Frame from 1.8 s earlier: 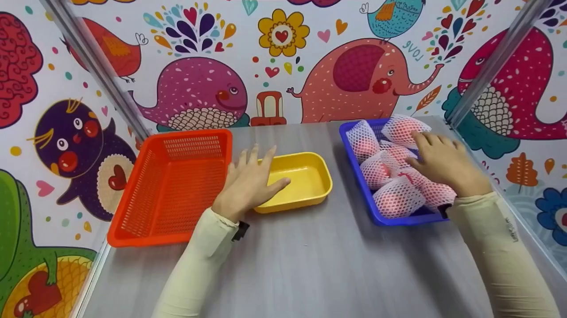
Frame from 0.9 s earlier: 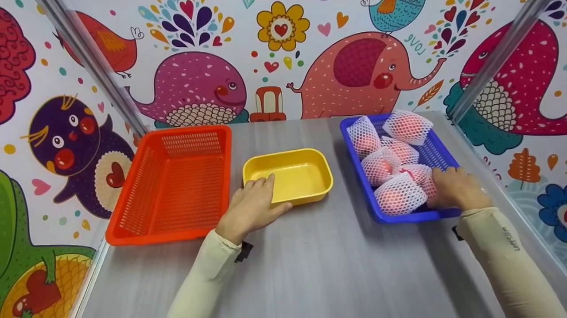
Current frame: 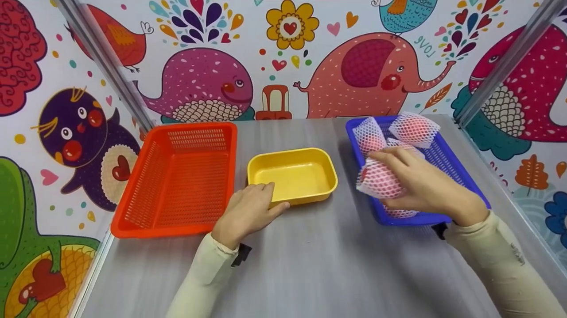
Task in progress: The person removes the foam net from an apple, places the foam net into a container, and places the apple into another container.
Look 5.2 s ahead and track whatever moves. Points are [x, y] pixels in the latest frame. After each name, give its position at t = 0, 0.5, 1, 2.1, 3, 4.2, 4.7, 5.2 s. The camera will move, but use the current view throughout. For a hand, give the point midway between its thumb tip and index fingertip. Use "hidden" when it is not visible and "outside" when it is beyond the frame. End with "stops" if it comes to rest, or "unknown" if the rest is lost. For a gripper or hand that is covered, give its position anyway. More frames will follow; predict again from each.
pinkish red apple: [383, 179] [346, 205] [317, 221] [281, 215] [278, 219] [210, 141] [215, 148] [219, 153]
white foam net: [380, 179] [345, 205] [316, 220] [312, 210] [297, 167] [304, 181] stops
left hand: [280, 201] [290, 208] [310, 223] [288, 220] [283, 225] [212, 146] [214, 152] [217, 154]
right hand: [375, 184] [338, 209] [314, 221] [325, 212] [304, 167] [327, 224] [325, 237] [329, 228]

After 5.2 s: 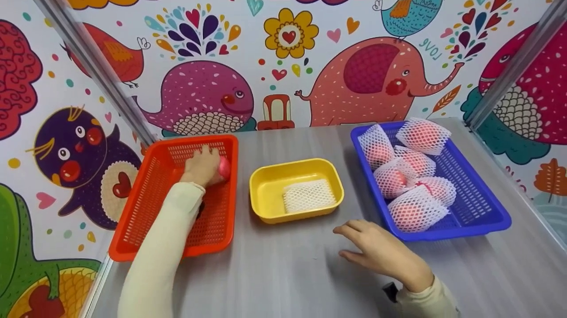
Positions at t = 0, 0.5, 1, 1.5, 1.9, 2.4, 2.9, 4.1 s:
red apple: [423, 136] [423, 136] [423, 136] [418, 135] [415, 135] [417, 130] [378, 169] [315, 255]
white foam net: [423, 136] [423, 136] [423, 136] [415, 135] [411, 135] [415, 130] [373, 169] [311, 255]
left hand: [218, 168] [258, 225] [271, 236] [275, 245] [274, 248] [276, 244] [278, 242] [279, 256]
right hand: [337, 246] [347, 237] [382, 192] [418, 134] [415, 139] [417, 133] [376, 172] [313, 260]

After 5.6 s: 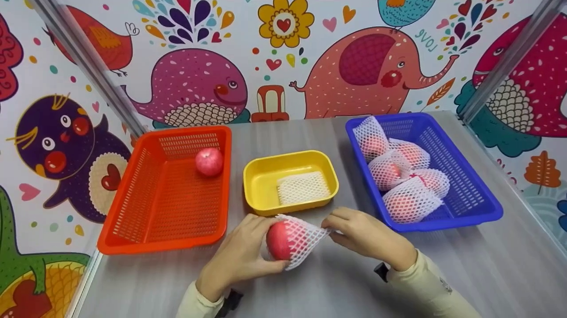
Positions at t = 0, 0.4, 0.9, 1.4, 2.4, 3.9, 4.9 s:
red apple: [285, 240] [266, 243] [260, 255] [272, 254] [246, 211] [182, 177] [184, 187]
white foam net: [299, 239] [304, 197] [291, 168] stops
left hand: [284, 248] [269, 252] [268, 259] [275, 259] [249, 213] [185, 174] [272, 229]
right hand: [327, 235] [330, 193] [308, 165] [326, 180] [346, 215] [358, 226] [355, 224]

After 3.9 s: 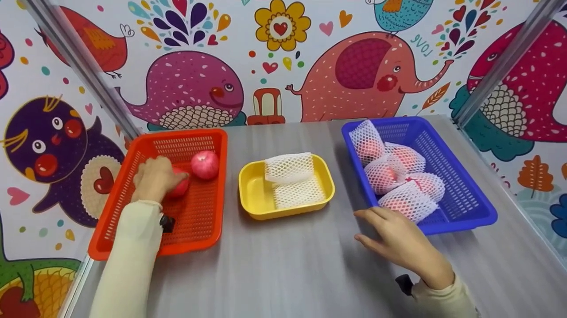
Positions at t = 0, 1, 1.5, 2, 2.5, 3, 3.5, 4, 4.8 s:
red apple: [176, 182] [180, 194] stops
red apple: [407, 160] [407, 160] [407, 160] [407, 160] [394, 152] [407, 143] [350, 202] [306, 258] [305, 252]
white foam net: [407, 159] [407, 159] [407, 159] [407, 159] [392, 151] [403, 142] [347, 200] [303, 256] [304, 250]
left hand: [180, 178] [268, 235] [269, 237] [270, 240] [267, 241] [270, 245] [266, 247] [267, 250] [273, 252]
right hand: [355, 231] [351, 228] [391, 169] [400, 153] [398, 158] [408, 147] [357, 196] [313, 253] [309, 249]

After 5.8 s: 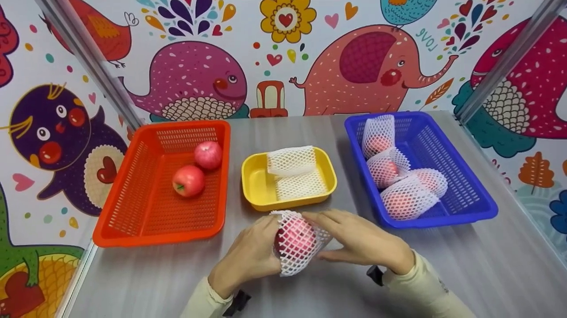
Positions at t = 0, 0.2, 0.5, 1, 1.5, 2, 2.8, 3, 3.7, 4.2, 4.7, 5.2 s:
red apple: [295, 238] [292, 239] [276, 236] [269, 240] [265, 239] [268, 236] [179, 140] [172, 146] [181, 159] stops
white foam net: [299, 241] [297, 242] [312, 227] [300, 177] [296, 184] stops
left hand: [286, 248] [287, 246] [281, 240] [273, 245] [270, 244] [271, 239] [181, 145] [176, 155] [185, 168] [212, 174] [243, 222] [264, 219]
right hand: [307, 240] [320, 236] [338, 222] [320, 175] [318, 188] [345, 209] [346, 221] [343, 223] [341, 223] [338, 222] [341, 223] [400, 183]

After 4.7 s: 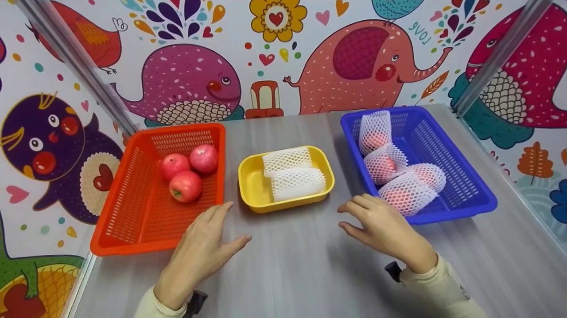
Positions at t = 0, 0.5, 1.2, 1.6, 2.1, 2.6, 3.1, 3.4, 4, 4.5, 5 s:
red apple: [428, 178] [425, 176] [421, 174] [425, 176] [433, 158] [376, 180] [318, 230] [306, 244] [304, 245] [307, 226] [297, 229]
white foam net: [428, 177] [424, 175] [421, 174] [424, 175] [438, 156] [380, 176] [321, 227] [308, 242] [306, 245] [310, 224] [302, 227]
left hand: [240, 225] [262, 221] unknown
right hand: [339, 223] [397, 180] [408, 180] [421, 180] [440, 163] [380, 184] [322, 231] [309, 246] [307, 246] [310, 227] [301, 229]

